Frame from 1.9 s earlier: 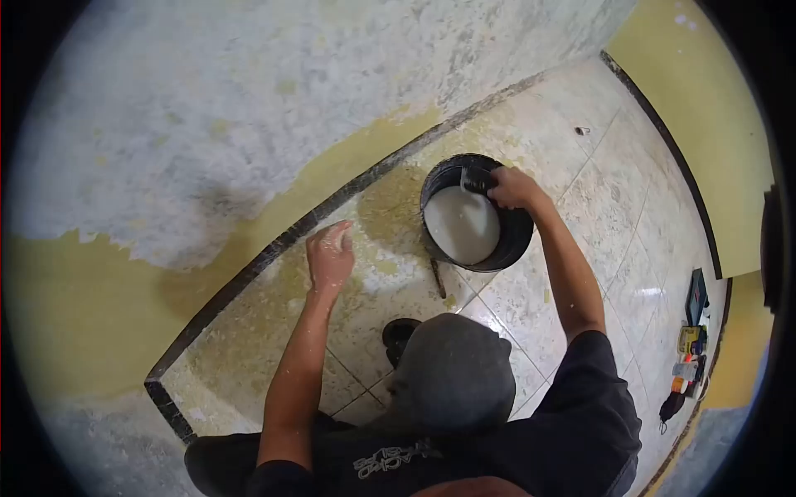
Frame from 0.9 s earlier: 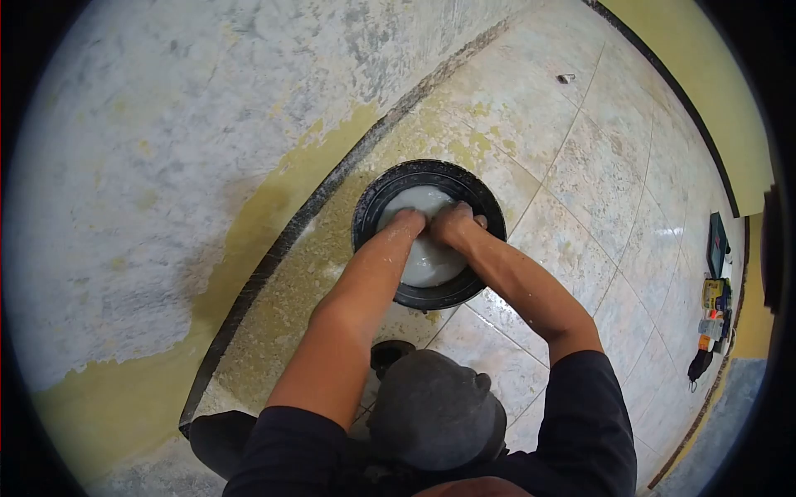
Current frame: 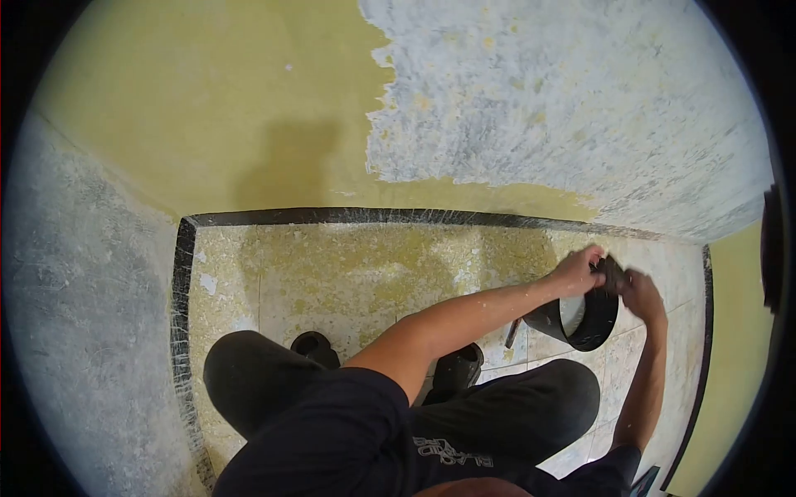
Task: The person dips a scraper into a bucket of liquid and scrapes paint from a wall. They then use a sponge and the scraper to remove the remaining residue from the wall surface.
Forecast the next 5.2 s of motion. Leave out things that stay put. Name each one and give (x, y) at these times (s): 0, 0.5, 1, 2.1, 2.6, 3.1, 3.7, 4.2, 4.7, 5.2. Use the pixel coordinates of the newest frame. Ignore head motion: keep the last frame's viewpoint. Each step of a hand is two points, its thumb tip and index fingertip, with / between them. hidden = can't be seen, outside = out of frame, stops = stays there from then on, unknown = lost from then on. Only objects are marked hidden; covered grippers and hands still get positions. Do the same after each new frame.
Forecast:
metal paint scraper: (612, 276) (415, 135) (402, 163) (405, 152) (412, 129) (417, 129) (412, 128) (409, 125) (407, 113) (417, 97)
left hand: (603, 283)/(600, 259) (383, 138)/(423, 140) (385, 150)/(405, 180) (388, 137)/(406, 172) (395, 118)/(412, 147) (396, 110)/(416, 151) (392, 106)/(413, 142) (390, 111)/(410, 148) (387, 92)/(402, 130) (392, 84)/(416, 119)
right hand: (623, 285)/(624, 280) (411, 135)/(414, 147) (405, 160)/(396, 170) (412, 147)/(403, 162) (415, 129)/(407, 144) (422, 124)/(414, 137) (419, 120)/(411, 135) (414, 121)/(404, 136) (412, 109)/(402, 125) (419, 96)/(410, 112)

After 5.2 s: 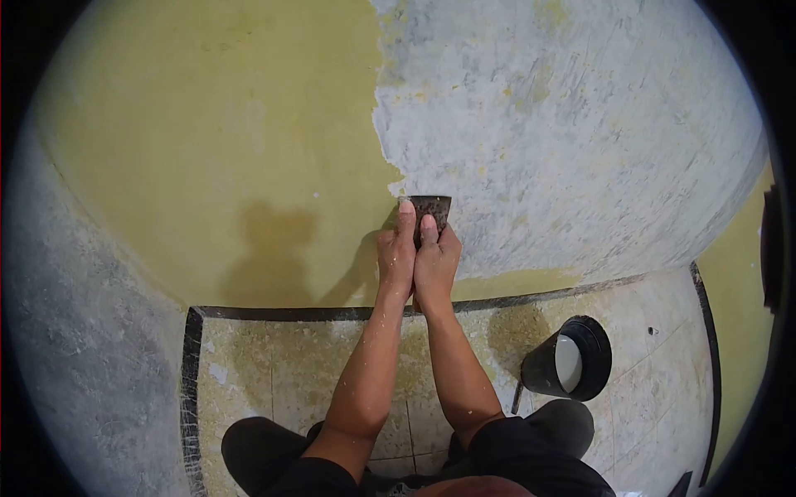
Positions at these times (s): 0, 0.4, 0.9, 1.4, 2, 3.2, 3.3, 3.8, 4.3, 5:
metal paint scraper: (423, 219) (425, 217) (425, 218) (425, 214) (425, 205) (417, 208) (416, 205) (421, 211) (424, 207) (422, 191)
left hand: (403, 209)/(421, 236) (405, 201)/(424, 230) (408, 206)/(424, 240) (406, 202)/(425, 235) (411, 193)/(425, 216) (403, 196)/(415, 226) (398, 188)/(415, 221) (403, 192)/(417, 221) (405, 187)/(423, 222) (398, 178)/(416, 203)
right hand: (427, 221)/(418, 232) (431, 216)/(420, 222) (431, 220)/(420, 225) (431, 215)/(420, 220) (431, 206)/(423, 213) (422, 207)/(413, 215) (421, 204)/(412, 214) (426, 207)/(418, 216) (430, 205)/(420, 214) (427, 191)/(420, 199)

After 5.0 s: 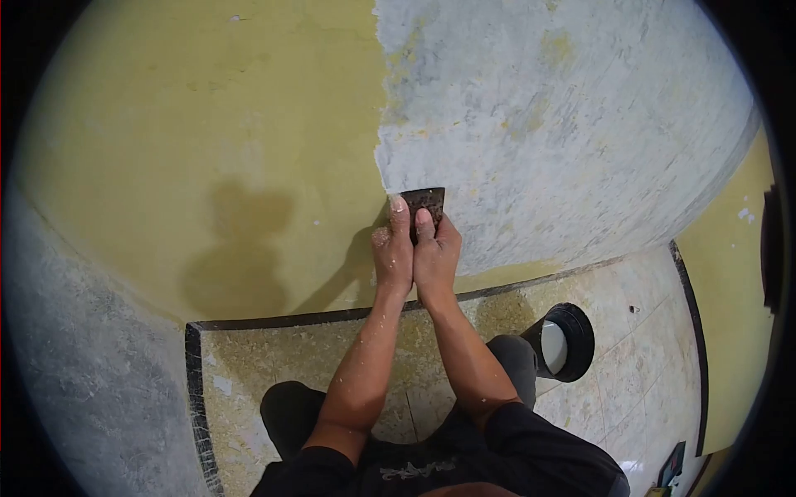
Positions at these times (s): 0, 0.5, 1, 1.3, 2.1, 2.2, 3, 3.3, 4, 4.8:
metal paint scraper: (418, 212) (413, 211) (421, 223) (419, 218) (416, 238) (434, 229) (466, 227) (460, 220) (399, 260) (391, 272)
left hand: (396, 203)/(412, 222) (393, 201)/(406, 225) (401, 209)/(410, 232) (399, 204)/(414, 224) (400, 225)/(411, 241) (423, 214)/(428, 238) (457, 208)/(458, 239) (450, 200)/(454, 227) (390, 252)/(393, 277) (375, 267)/(388, 277)
right hand: (424, 215)/(416, 219) (418, 212)/(410, 218) (424, 222)/(413, 230) (424, 216)/(413, 220) (421, 238)/(411, 243) (440, 230)/(428, 236) (474, 221)/(460, 228) (466, 213)/(453, 223) (404, 261)/(396, 267) (395, 268)/(386, 274)

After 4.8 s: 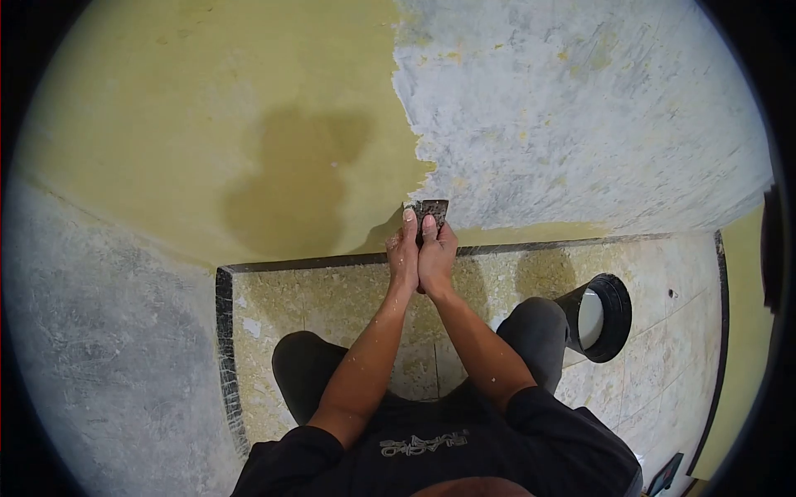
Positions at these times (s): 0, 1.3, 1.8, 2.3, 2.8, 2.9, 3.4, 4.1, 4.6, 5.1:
metal paint scraper: (424, 219) (436, 182) (430, 211) (432, 211) (434, 206) (433, 204) (436, 171) (437, 202) (440, 196) (443, 194)
left hand: (406, 213)/(421, 224) (417, 178)/(432, 199) (412, 204)/(425, 219) (418, 202)/(431, 221) (418, 197)/(432, 226) (420, 196)/(431, 216) (413, 162)/(434, 189) (420, 193)/(434, 218) (425, 189)/(437, 216) (422, 184)/(439, 212)
right hand: (428, 215)/(419, 221) (440, 190)/(432, 198) (434, 210)/(422, 214) (438, 211)/(429, 216) (439, 207)/(430, 216) (437, 204)/(427, 212) (444, 180)/(435, 188) (441, 203)/(432, 209) (445, 196)/(434, 206) (448, 195)/(438, 206)

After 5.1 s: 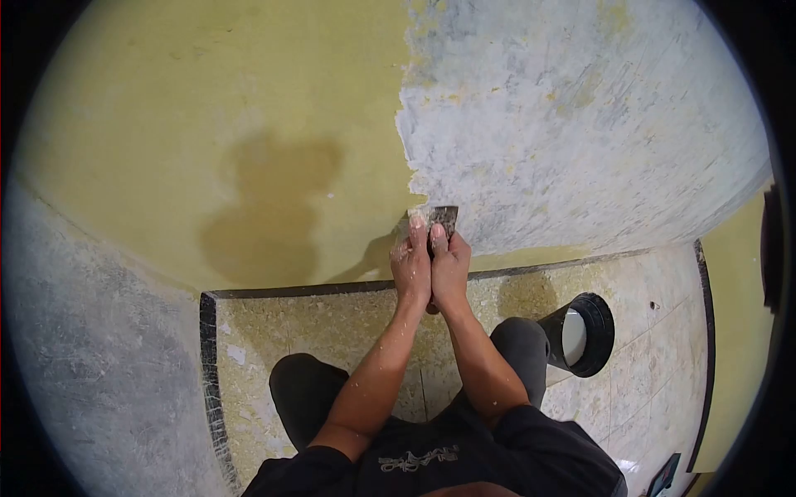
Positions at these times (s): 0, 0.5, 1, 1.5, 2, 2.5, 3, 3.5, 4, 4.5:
metal paint scraper: (432, 225) (435, 232) (421, 229) (420, 227) (405, 225) (398, 219) (402, 224) (405, 227) (400, 232) (401, 225)
left hand: (413, 216)/(427, 242) (417, 221)/(434, 240) (403, 224)/(419, 241) (402, 219)/(418, 238) (391, 233)/(411, 230) (381, 217)/(400, 230) (382, 219)/(403, 232) (394, 223)/(408, 241) (387, 225)/(404, 233) (386, 219)/(403, 230)
right hand: (437, 225)/(427, 236) (435, 233)/(431, 227) (422, 233)/(415, 230) (424, 227)/(418, 227) (412, 231)/(410, 232) (401, 222)/(391, 224) (417, 226)/(393, 243) (417, 231)/(402, 244) (414, 234)/(404, 249) (415, 227)/(406, 246)

